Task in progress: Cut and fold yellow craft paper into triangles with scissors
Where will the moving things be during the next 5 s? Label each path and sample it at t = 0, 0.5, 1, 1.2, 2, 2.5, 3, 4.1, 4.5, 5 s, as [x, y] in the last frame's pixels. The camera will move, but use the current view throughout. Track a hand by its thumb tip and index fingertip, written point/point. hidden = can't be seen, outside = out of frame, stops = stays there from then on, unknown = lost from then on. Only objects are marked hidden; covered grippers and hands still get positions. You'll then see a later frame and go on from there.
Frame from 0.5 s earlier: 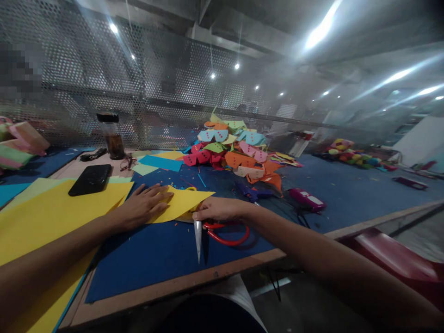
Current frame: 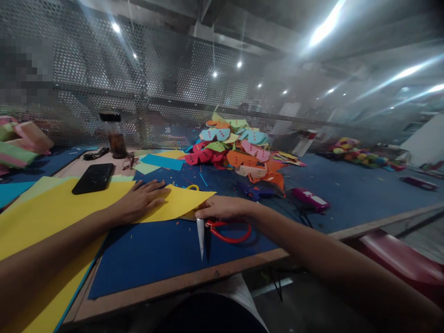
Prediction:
red-handled scissors: [215, 228] [216, 227] [217, 227] [219, 225] [228, 226] [226, 226] [221, 226] [218, 229] [217, 230] [214, 229]
left hand: [164, 199]/[170, 191] [154, 198]/[158, 189] [139, 229]/[149, 211] [142, 230]/[151, 208] [160, 220]/[159, 208] [171, 208]/[180, 200] stops

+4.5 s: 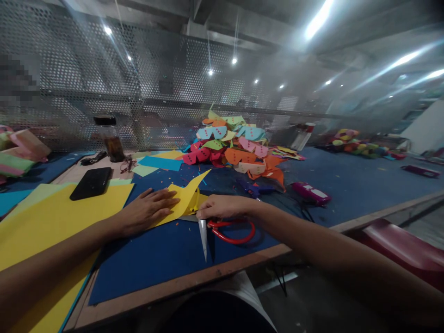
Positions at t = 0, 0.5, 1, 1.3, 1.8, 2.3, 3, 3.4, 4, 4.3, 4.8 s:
red-handled scissors: [216, 228] [214, 228] [212, 231] [210, 230] [211, 230] [207, 231] [206, 232] [202, 231] [200, 232] stops
left hand: [170, 210]/[179, 202] [169, 207]/[177, 201] [169, 207]/[177, 202] [169, 208]/[177, 203] [163, 205]/[170, 197] [164, 205]/[171, 199] [164, 205]/[170, 199] [163, 205]/[169, 199] stops
right hand: [196, 218]/[210, 219] [194, 217]/[208, 218] [191, 219]/[206, 220] [189, 220]/[204, 219] [192, 220]/[205, 221] [188, 220]/[201, 223] [187, 221]/[200, 223] [183, 222]/[196, 222] [179, 222]/[194, 222] [181, 224]/[195, 226] [178, 223]/[192, 223]

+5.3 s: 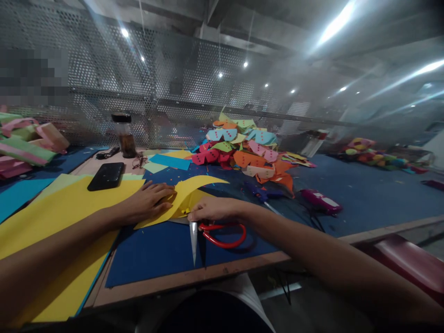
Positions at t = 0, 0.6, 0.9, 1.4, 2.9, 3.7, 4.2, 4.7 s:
red-handled scissors: [207, 231] [206, 231] [206, 231] [205, 232] [199, 233] stops
left hand: [172, 202]/[176, 195] [159, 214]/[165, 197] [157, 216]/[167, 205] [154, 219]/[167, 205] [151, 223]/[165, 204] [160, 211]/[167, 199] [162, 210]/[168, 189] [162, 210]/[162, 192]
right hand: [187, 221]/[202, 223] [187, 220]/[199, 223] [186, 220]/[199, 223] [184, 221]/[197, 224] [178, 222]/[192, 225] [178, 222]/[191, 225] [177, 222]/[190, 224] [176, 223]/[187, 229]

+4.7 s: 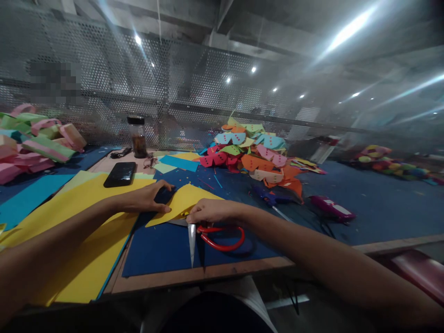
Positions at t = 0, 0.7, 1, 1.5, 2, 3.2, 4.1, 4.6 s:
red-handled scissors: [205, 233] [204, 233] [202, 233] [201, 234] [197, 234] stops
left hand: [172, 209]/[171, 192] [170, 210]/[169, 195] [168, 211]/[169, 196] [168, 212]/[169, 196] [166, 212]/[170, 190] [163, 216]/[172, 192] [159, 217]/[166, 195] [153, 223]/[161, 206]
right hand: [187, 222]/[197, 228] [185, 222]/[197, 226] [183, 221]/[196, 223] [182, 223]/[193, 228] [178, 223]/[190, 227] stops

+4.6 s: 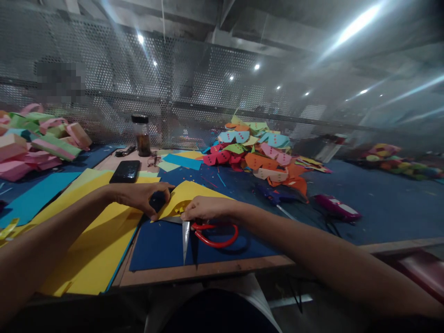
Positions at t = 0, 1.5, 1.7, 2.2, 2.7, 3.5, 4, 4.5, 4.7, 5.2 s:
red-handled scissors: [200, 230] [198, 231] [198, 231] [199, 231] [196, 232] [200, 232] [215, 227] [215, 229] [216, 228] [219, 227]
folded yellow paper triangle: [185, 198] [183, 199] [183, 198] [183, 198] [183, 198] [186, 197] [192, 197] [193, 197] [194, 195] [198, 194]
left hand: [158, 221]/[165, 204] [165, 215]/[167, 197] [165, 215]/[167, 196] [164, 217]/[167, 197] [161, 218]/[167, 197] [165, 215]/[171, 194] [177, 204]/[175, 195] [166, 219]/[166, 210] [162, 216]/[161, 217] [166, 212]/[165, 217]
right hand: [181, 220]/[194, 222] [179, 221]/[192, 223] [178, 221]/[192, 223] [179, 221]/[192, 222] [177, 222]/[189, 224] [181, 221]/[193, 225] [197, 215]/[210, 219] [195, 218]/[209, 219] [196, 220]/[211, 219] [201, 216]/[213, 219]

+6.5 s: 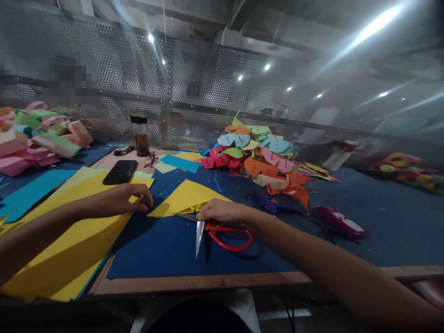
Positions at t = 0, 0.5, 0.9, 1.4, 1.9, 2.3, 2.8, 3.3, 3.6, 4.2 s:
red-handled scissors: [214, 231] [220, 230] [220, 232] [224, 233] [226, 232] [222, 231] [218, 229] [218, 229] [218, 229] [213, 228]
left hand: [148, 208]/[149, 208] [161, 211]/[165, 203] [158, 214]/[166, 202] [166, 212]/[173, 194] [166, 212]/[173, 189] [168, 209]/[174, 188] [169, 214]/[164, 206] [172, 214]/[164, 210] [171, 209]/[165, 211] [170, 204]/[167, 210]
right hand: [197, 218]/[207, 223] [203, 217]/[215, 222] [202, 217]/[214, 224] [207, 219]/[219, 223] [207, 218]/[220, 223] [202, 217]/[216, 222] [199, 214]/[213, 219] [199, 215]/[214, 219] [199, 215]/[214, 219] [197, 214]/[208, 220]

